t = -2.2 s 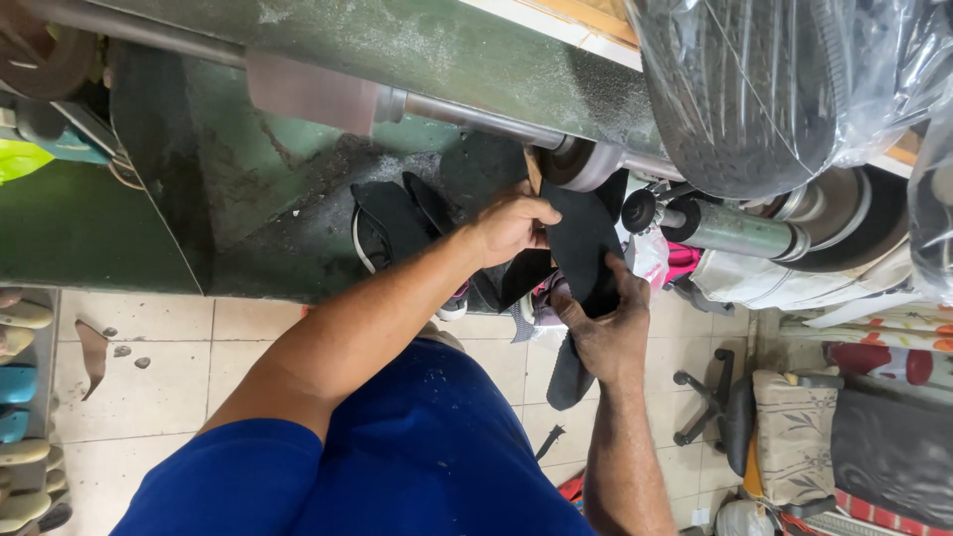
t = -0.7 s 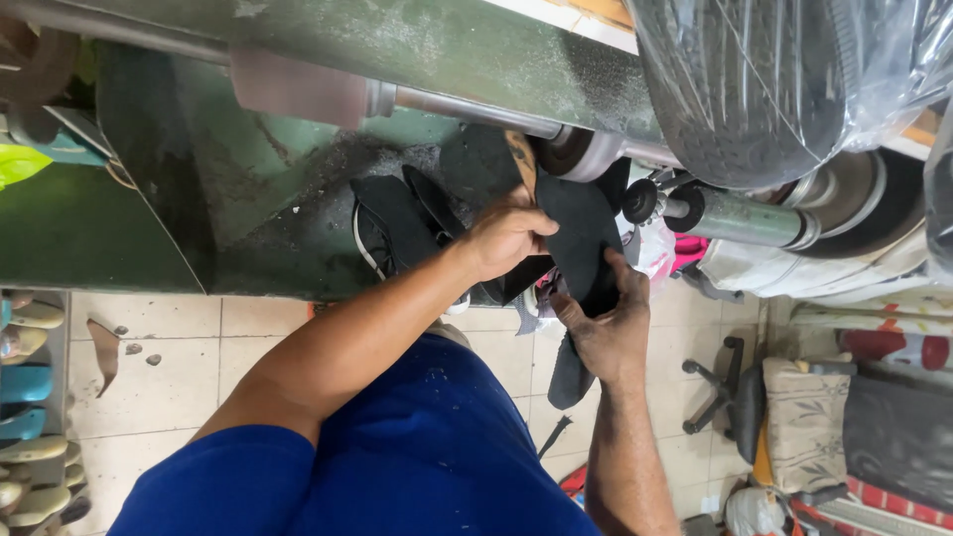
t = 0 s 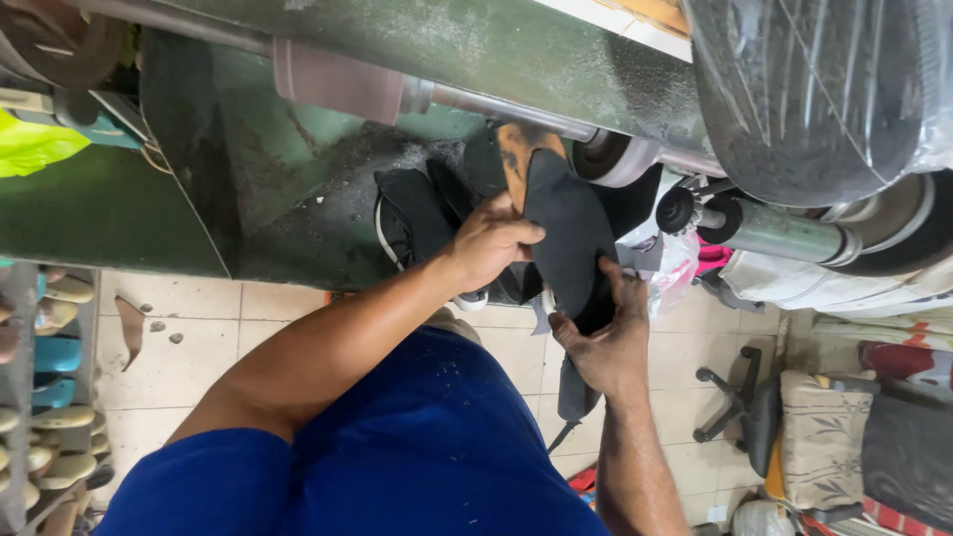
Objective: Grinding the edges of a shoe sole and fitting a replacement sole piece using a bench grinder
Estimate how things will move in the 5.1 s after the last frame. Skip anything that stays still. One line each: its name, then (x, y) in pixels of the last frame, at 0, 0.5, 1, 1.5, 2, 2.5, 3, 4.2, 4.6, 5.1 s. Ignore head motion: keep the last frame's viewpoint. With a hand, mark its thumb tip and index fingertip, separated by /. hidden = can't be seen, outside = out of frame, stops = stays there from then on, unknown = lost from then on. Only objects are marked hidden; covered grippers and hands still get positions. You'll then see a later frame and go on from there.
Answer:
black rubber sole: (575, 268) (599, 267) (615, 265) (596, 261) (610, 266) (586, 281) (542, 313) (547, 360) (560, 335) (558, 293)
orange-brown backing piece: (521, 161) (539, 163) (561, 162) (535, 160) (556, 163) (537, 174) (506, 230) (427, 231) (334, 198) (349, 210)
left hand: (547, 234)/(549, 209) (563, 220)/(570, 195) (587, 215)/(590, 198) (557, 218)/(564, 196) (583, 222)/(588, 201) (561, 237)/(563, 216) (514, 267)/(515, 253) (427, 232)/(426, 206) (398, 233)/(377, 193) (530, 232)/(533, 213)
right hand: (553, 317)/(604, 259) (571, 311)/(622, 259) (588, 299)/(644, 257) (566, 303)/(623, 251) (579, 304)/(634, 260) (561, 336)/(614, 279) (523, 357)/(577, 317) (550, 393)/(535, 327) (566, 377)/(540, 319) (564, 344)/(591, 294)

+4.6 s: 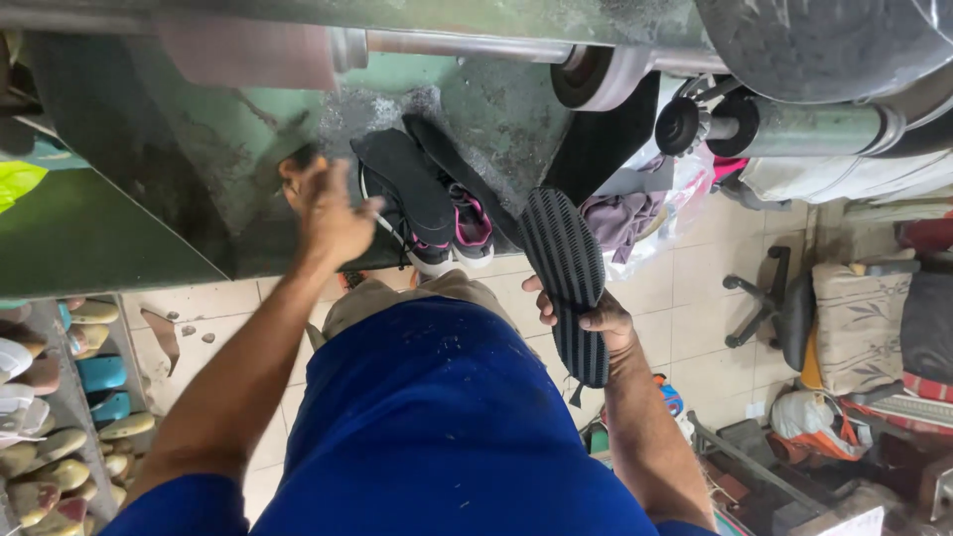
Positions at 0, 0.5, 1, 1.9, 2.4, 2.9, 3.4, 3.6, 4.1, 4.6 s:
black rubber sole: (567, 283) (558, 241) (581, 239) (605, 190) (601, 195) (600, 199) (593, 198) (599, 202) stops
orange-brown backing piece: (302, 179) (319, 191) stops
left hand: (379, 204)/(348, 164) (517, 179)/(516, 157) (464, 122)/(473, 133) (537, 156)/(571, 97) (547, 178)/(572, 105) (538, 177)/(569, 110) (536, 178)/(565, 110) (549, 178)/(580, 110) (572, 192)/(589, 111) (574, 189)/(585, 101)
right hand: (579, 327)/(544, 270) (573, 292)/(594, 237) (589, 289)/(629, 240) (596, 249)/(647, 189) (594, 262)/(642, 201) (594, 267)/(642, 205) (582, 268)/(633, 207) (581, 269)/(634, 210) (575, 274)/(632, 222) (573, 272)/(625, 219)

